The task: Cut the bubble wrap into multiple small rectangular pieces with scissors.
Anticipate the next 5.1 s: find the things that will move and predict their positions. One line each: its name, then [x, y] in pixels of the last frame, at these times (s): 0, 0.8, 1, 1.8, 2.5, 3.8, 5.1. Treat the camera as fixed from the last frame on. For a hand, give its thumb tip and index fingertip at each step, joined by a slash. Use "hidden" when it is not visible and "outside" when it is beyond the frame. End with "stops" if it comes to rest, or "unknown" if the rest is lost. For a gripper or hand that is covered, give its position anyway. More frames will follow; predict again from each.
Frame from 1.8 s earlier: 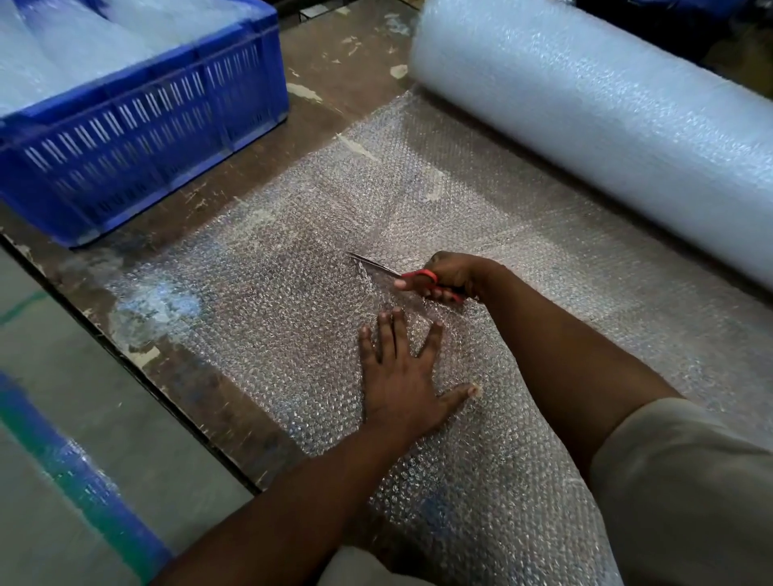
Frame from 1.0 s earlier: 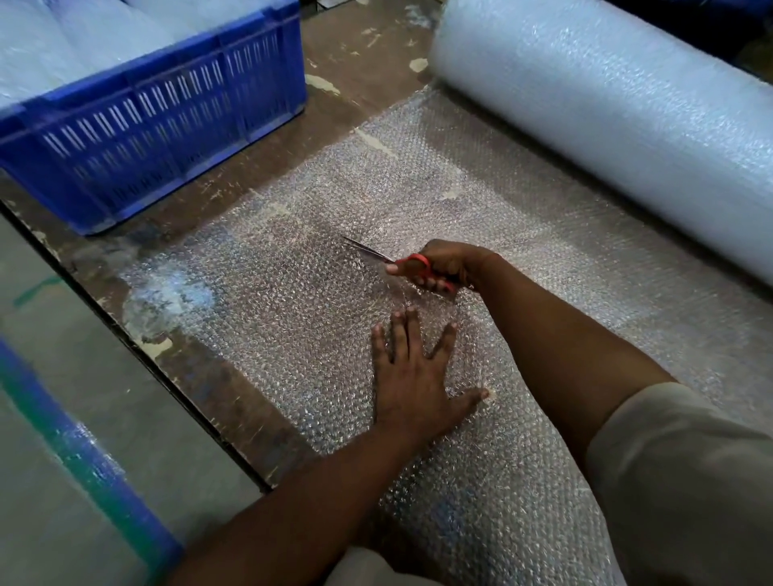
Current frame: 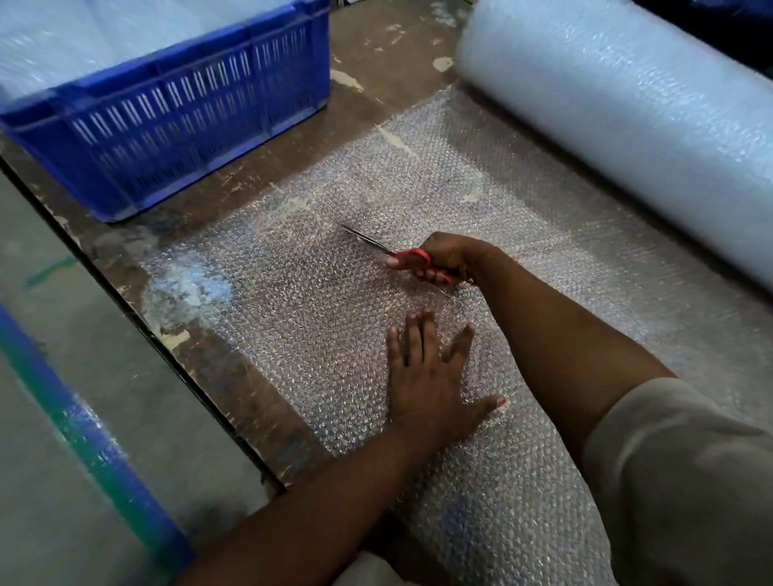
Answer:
red-handled scissors: [402, 257] [398, 256] [393, 253] [371, 236] [350, 224] [342, 221] [315, 205]
left hand: [502, 393]/[465, 322] [371, 310]/[351, 245] stops
right hand: [386, 263]/[419, 272] [389, 263]/[417, 273] [386, 260]/[414, 272] [360, 244]/[391, 251] [336, 233]/[373, 242] [329, 225]/[362, 239] [303, 212]/[335, 222]

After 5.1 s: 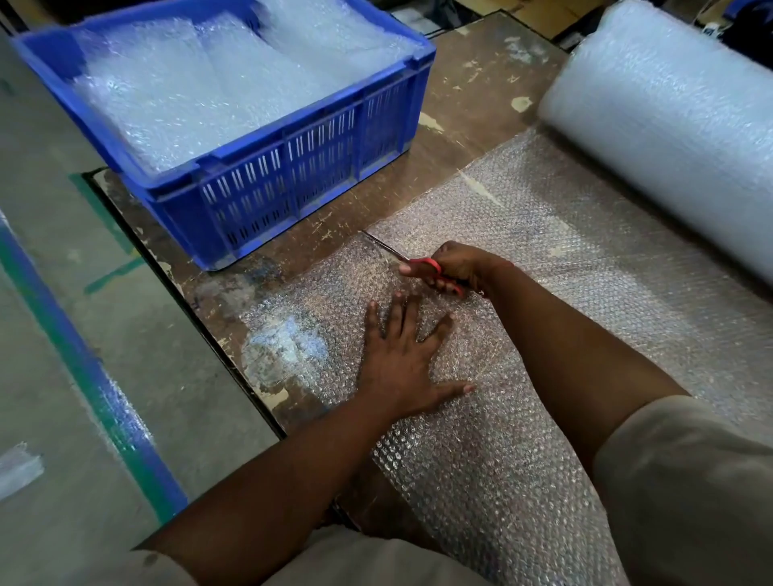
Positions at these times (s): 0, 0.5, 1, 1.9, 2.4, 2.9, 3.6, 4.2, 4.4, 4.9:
red-handled scissors: [414, 263] [406, 257] [398, 252] [468, 234] [744, 473] outside outside outside outside outside
long bubble wrap strip: [477, 447] [477, 447] [477, 447] [477, 447] [485, 461] [493, 468] [553, 531] [589, 553] [573, 538] [562, 530]
left hand: [473, 379]/[448, 307] [473, 378]/[448, 307] [472, 379]/[447, 308] [470, 369]/[439, 294] [405, 355]/[376, 291] [412, 362]/[385, 293] outside/[613, 518] outside/[661, 579] outside/[655, 585] outside/[653, 585]
right hand: [401, 270]/[432, 282] [389, 260]/[421, 273] [381, 256]/[413, 269] [449, 249]/[470, 267] [704, 473]/[688, 494] outside outside outside outside outside

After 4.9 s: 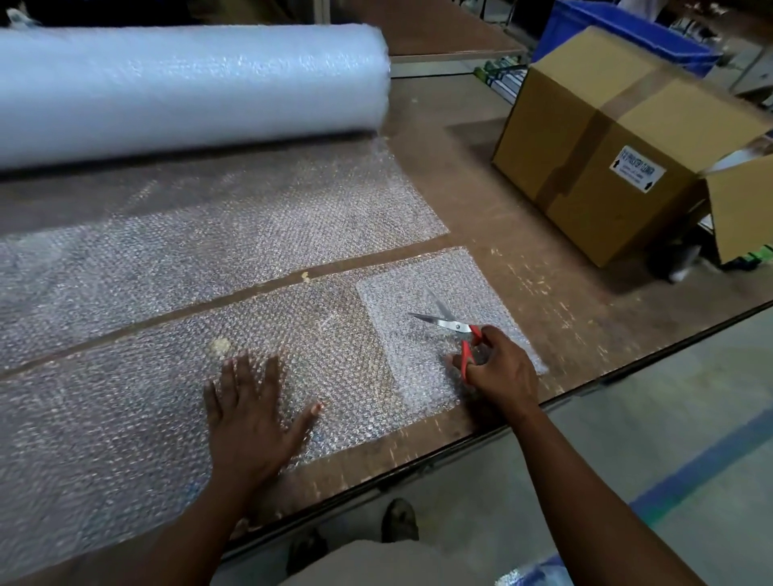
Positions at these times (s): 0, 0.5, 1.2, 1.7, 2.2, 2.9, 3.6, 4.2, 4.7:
red-handled scissors: [464, 332] [450, 334] [451, 344] [463, 376] [451, 484] [451, 493] [450, 491] [446, 485] [445, 485]
left hand: [311, 405]/[269, 357] [321, 409]/[281, 360] [337, 421]/[300, 367] [351, 423]/[350, 397] [398, 440]/[392, 434] [399, 427]/[391, 430] [395, 432]/[388, 428] [395, 423]/[390, 421] [386, 418]/[372, 404]
right hand: [454, 351]/[472, 336] [450, 352]/[459, 338] [436, 367]/[460, 354] [437, 400]/[457, 434] [428, 522]/[462, 553] [438, 512]/[469, 557] [444, 509]/[472, 554] [439, 494]/[464, 542] [435, 495]/[460, 543]

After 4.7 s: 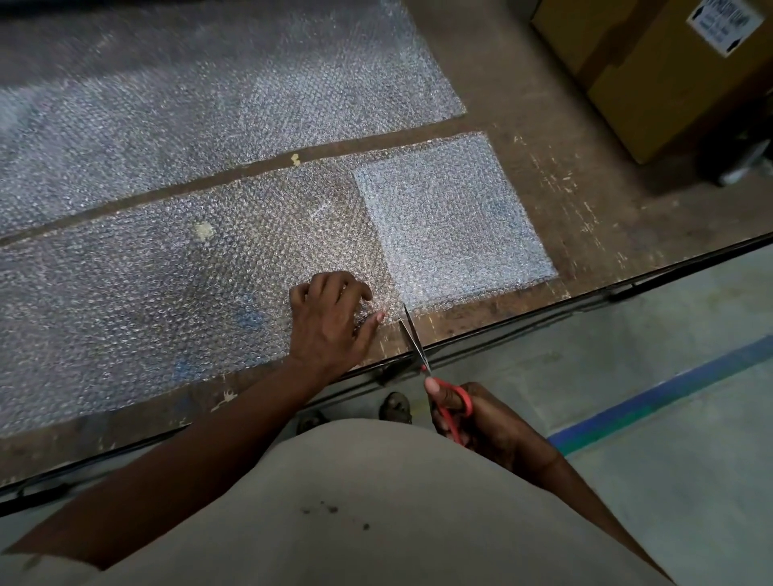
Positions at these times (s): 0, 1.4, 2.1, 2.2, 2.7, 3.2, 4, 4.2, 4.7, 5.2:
red-handled scissors: [431, 376] [424, 356] [425, 355] [423, 350] [417, 346] [411, 335] [405, 323] [404, 317] [404, 312] [403, 311]
left hand: [377, 312]/[363, 298] [383, 310]/[363, 289] [385, 314]/[363, 293] [385, 314]/[363, 294] [381, 309]/[364, 301] [379, 312]/[364, 306] [376, 311]/[363, 304] [376, 311]/[363, 304] [379, 300]/[359, 280] [380, 290]/[346, 256]
right hand: [419, 384]/[441, 427] [411, 365]/[447, 397] [415, 364]/[449, 394] [412, 359]/[446, 391] [405, 358]/[444, 385] [399, 343]/[436, 370] [393, 327]/[428, 355] [392, 318]/[425, 351] [391, 315]/[424, 347] [389, 313]/[422, 342]

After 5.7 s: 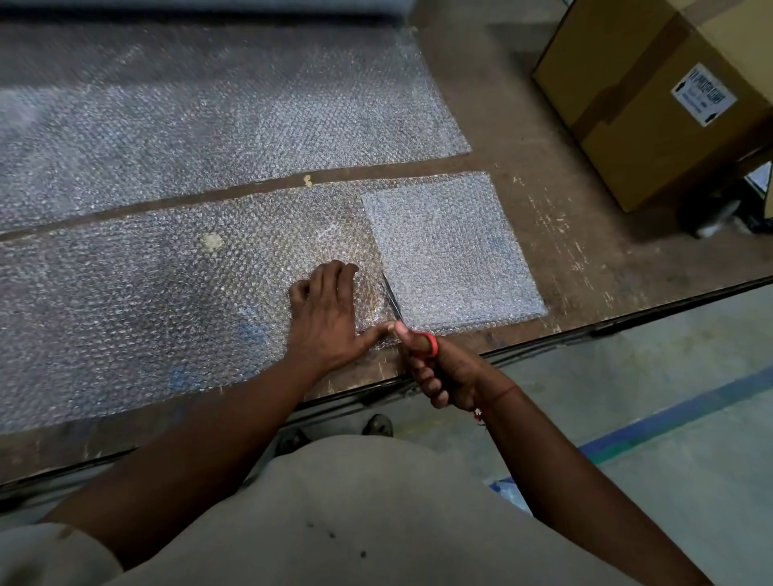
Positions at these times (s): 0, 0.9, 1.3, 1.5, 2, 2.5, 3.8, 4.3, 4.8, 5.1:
red-handled scissors: [405, 329] [404, 323] [405, 323] [406, 323] [403, 321] [399, 317] [389, 295] [387, 282] [387, 278] [385, 273]
left hand: [391, 317]/[348, 271] [394, 319]/[350, 267] [397, 318]/[351, 266] [397, 317]/[351, 267] [398, 321]/[354, 261] [394, 318]/[357, 251] [394, 320]/[354, 248] [392, 321]/[353, 247] [396, 320]/[356, 258] [397, 321]/[358, 260]
right hand: [396, 326]/[422, 362] [398, 323]/[422, 361] [399, 320]/[424, 359] [401, 319]/[426, 358] [395, 317]/[421, 355] [386, 315]/[416, 345] [374, 289]/[403, 322] [371, 275]/[399, 310] [371, 272]/[400, 307] [368, 269]/[397, 299]

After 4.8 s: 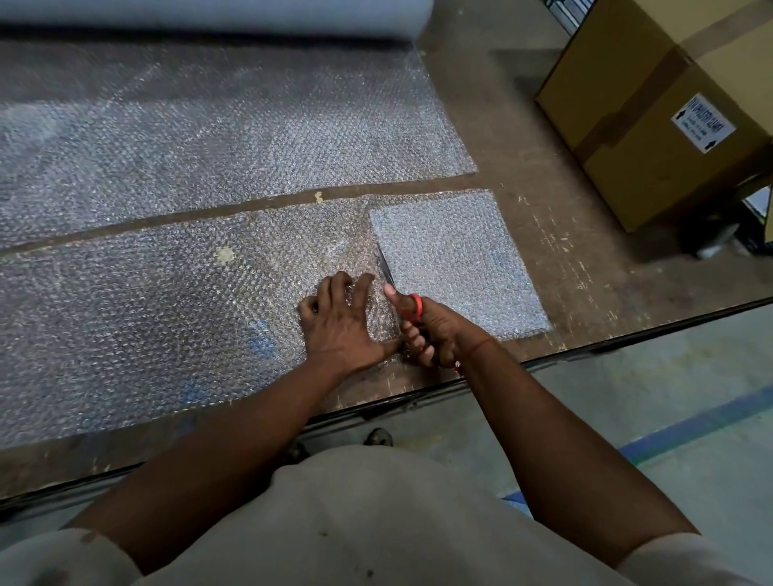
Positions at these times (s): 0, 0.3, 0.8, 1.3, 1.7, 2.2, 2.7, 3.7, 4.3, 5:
red-handled scissors: [397, 295] [396, 290] [394, 282] [391, 271] [388, 266] [384, 252] [378, 242] [372, 220] [387, 199] [442, 266]
right hand: [382, 289]/[410, 324] [379, 286]/[407, 316] [377, 277]/[407, 308] [378, 267]/[408, 298] [372, 263]/[403, 287] [368, 248]/[399, 275] [363, 235]/[392, 266] [355, 213]/[386, 239] [373, 187]/[393, 224] [450, 275]/[465, 282]

